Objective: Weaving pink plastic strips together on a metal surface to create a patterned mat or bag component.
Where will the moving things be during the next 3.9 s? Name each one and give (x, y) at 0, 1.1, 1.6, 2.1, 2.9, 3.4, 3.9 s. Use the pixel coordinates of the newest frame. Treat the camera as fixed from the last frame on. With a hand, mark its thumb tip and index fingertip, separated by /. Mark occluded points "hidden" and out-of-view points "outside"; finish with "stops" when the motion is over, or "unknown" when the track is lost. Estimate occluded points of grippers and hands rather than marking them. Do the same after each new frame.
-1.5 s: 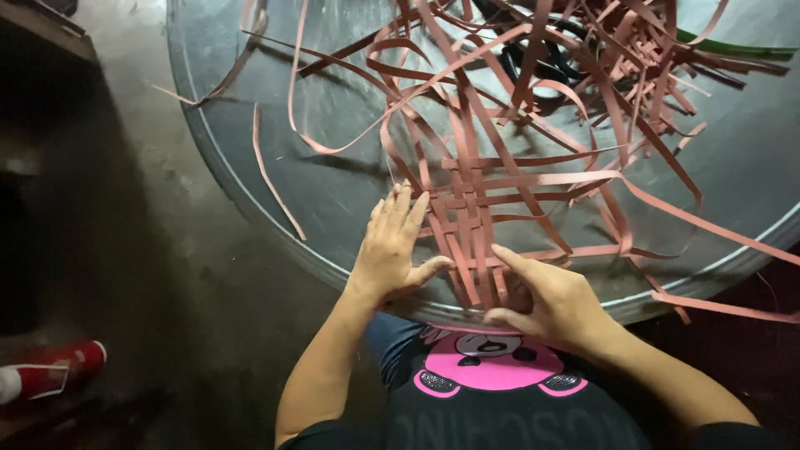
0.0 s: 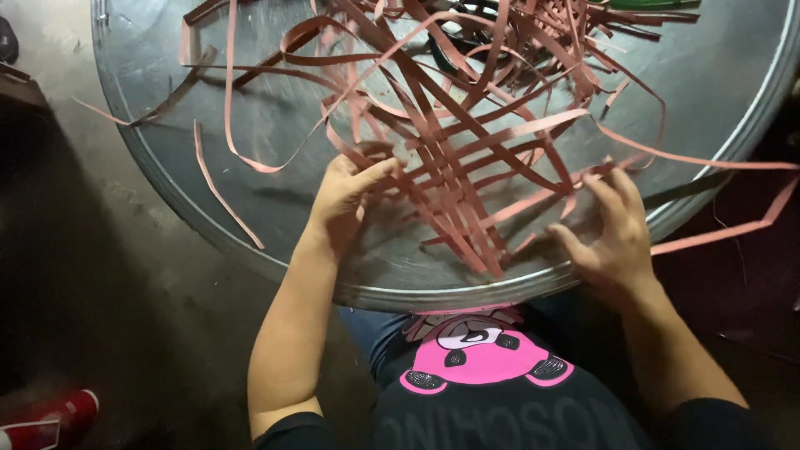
woven pink strip mat: (444, 188) (527, 47) (475, 41) (428, 35) (406, 167) (400, 170) (398, 186)
right hand: (552, 224)/(588, 177) (547, 30)/(562, 17) (543, 73)/(551, 68) (484, 34)/(487, 32) (423, 234)/(414, 153) (437, 232)/(414, 153) (439, 255)/(422, 178)

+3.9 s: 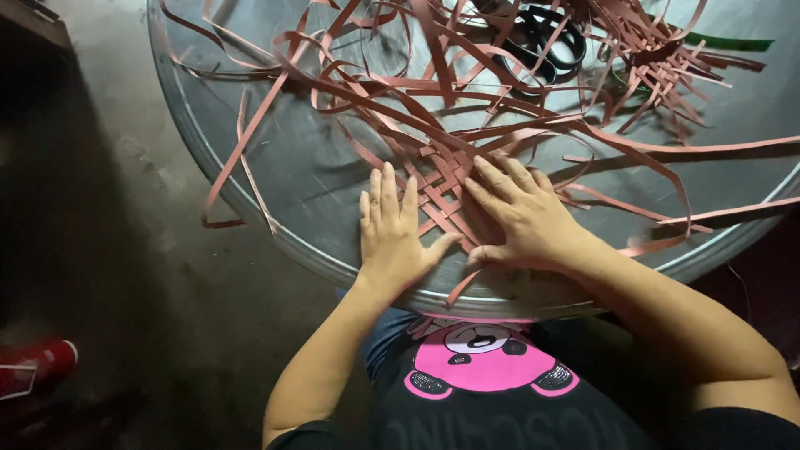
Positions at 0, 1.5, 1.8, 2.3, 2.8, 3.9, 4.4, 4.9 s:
woven pink strip mat: (444, 188) (465, 194) (464, 194) (467, 201) (463, 197) stops
long loose pink strip: (669, 238) (671, 262) (712, 255) (737, 93) (685, 10) (719, 118) stops
left hand: (461, 238)/(412, 180) (466, 231)/(423, 165) (466, 230)/(422, 164) (467, 235)/(423, 168) (466, 234)/(425, 170) (469, 247)/(483, 192) (456, 256)/(425, 210) (516, 263)/(519, 209)
right hand: (473, 263)/(469, 184) (527, 275)/(523, 262) (589, 265)/(579, 260) (725, 39)/(714, 46) (484, 17)/(478, 0) (497, 196)/(494, 185) (487, 262)/(488, 229) (585, 170)/(588, 172)

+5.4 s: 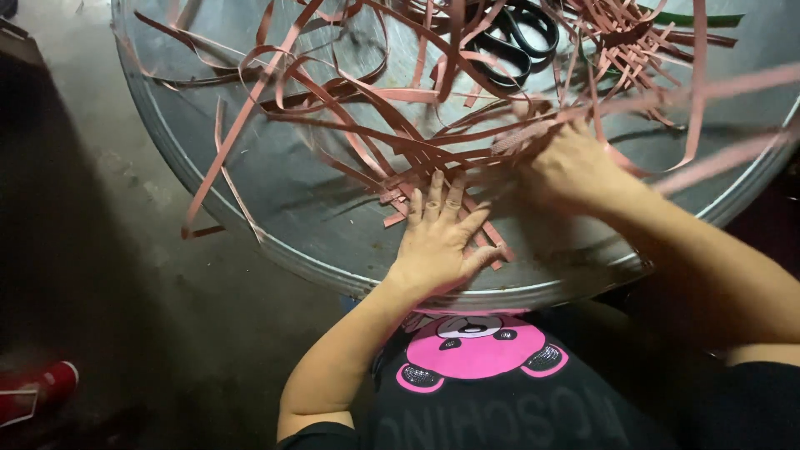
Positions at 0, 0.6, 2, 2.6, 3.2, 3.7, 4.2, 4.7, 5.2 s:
woven pink strip mat: (438, 188) (435, 191) (436, 204) (437, 208) (427, 202) (427, 202) (432, 200) stops
left hand: (501, 255)/(490, 208) (478, 256)/(486, 213) (446, 252)/(416, 195) (441, 250)/(429, 201) (427, 264)/(397, 197) (437, 262)/(415, 200) (457, 262)/(445, 195) (453, 265)/(448, 201) (445, 246)/(446, 204)
right hand: (516, 185)/(529, 176) (508, 204)/(506, 191) (476, 203)/(467, 206) (453, 244)/(448, 216) (440, 281)/(423, 206) (444, 265)/(437, 222) (461, 236)/(445, 225) (464, 250)/(448, 215) (456, 268)/(448, 217)

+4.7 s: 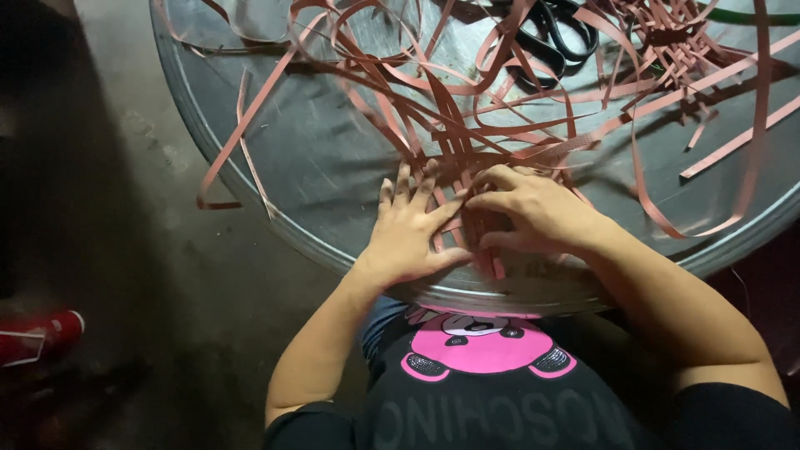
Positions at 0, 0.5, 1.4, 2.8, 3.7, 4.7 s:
left hand: (467, 260)/(468, 193) (460, 240)/(466, 196) (455, 246)/(449, 186) (457, 251)/(454, 184) (457, 253)/(458, 188) (462, 251)/(468, 208)
right hand: (480, 245)/(467, 207) (470, 262)/(467, 209) (481, 241)/(463, 216) (464, 263)/(454, 218) (468, 252)/(458, 217) (532, 220)/(524, 215)

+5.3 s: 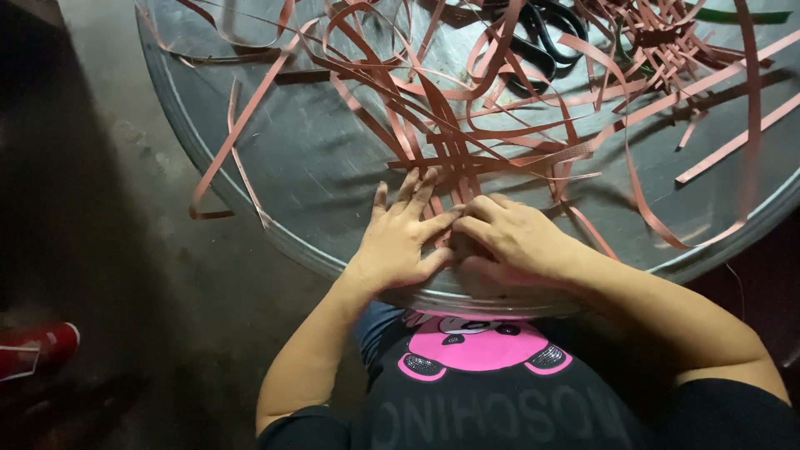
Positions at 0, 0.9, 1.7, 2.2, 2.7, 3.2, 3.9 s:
left hand: (452, 256)/(461, 214) (455, 252)/(462, 213) (454, 248)/(464, 211) (444, 262)/(460, 214) (453, 270)/(462, 212) (458, 268)/(459, 211) (452, 261)/(449, 191)
right hand: (464, 263)/(457, 227) (474, 266)/(471, 260) (474, 250)/(460, 247) (460, 248)/(457, 239) (480, 233)/(473, 218) (477, 243)/(465, 201) (483, 188)/(473, 173)

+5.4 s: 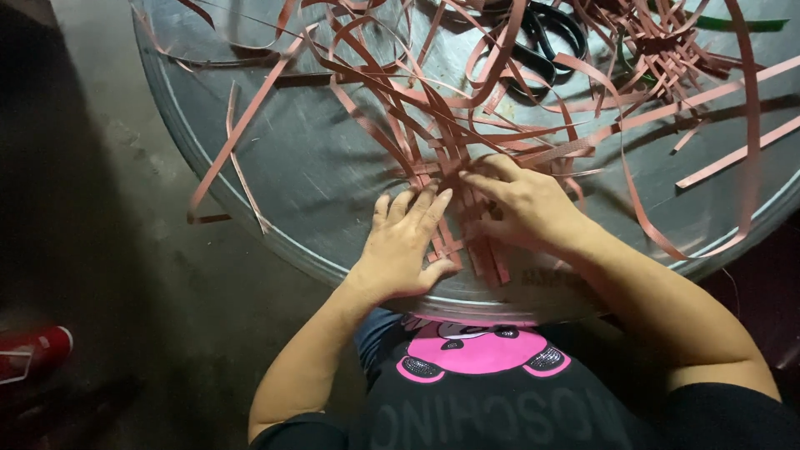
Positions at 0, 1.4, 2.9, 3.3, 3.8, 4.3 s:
left hand: (449, 270)/(449, 191) (454, 269)/(445, 205) (455, 267)/(445, 222) (464, 261)/(444, 223) (475, 257)/(481, 218) (472, 257)/(475, 219)
right hand: (474, 223)/(464, 180) (473, 256)/(455, 209) (473, 272)/(452, 221) (478, 275)/(454, 220) (500, 283)/(489, 234) (495, 278)/(483, 231)

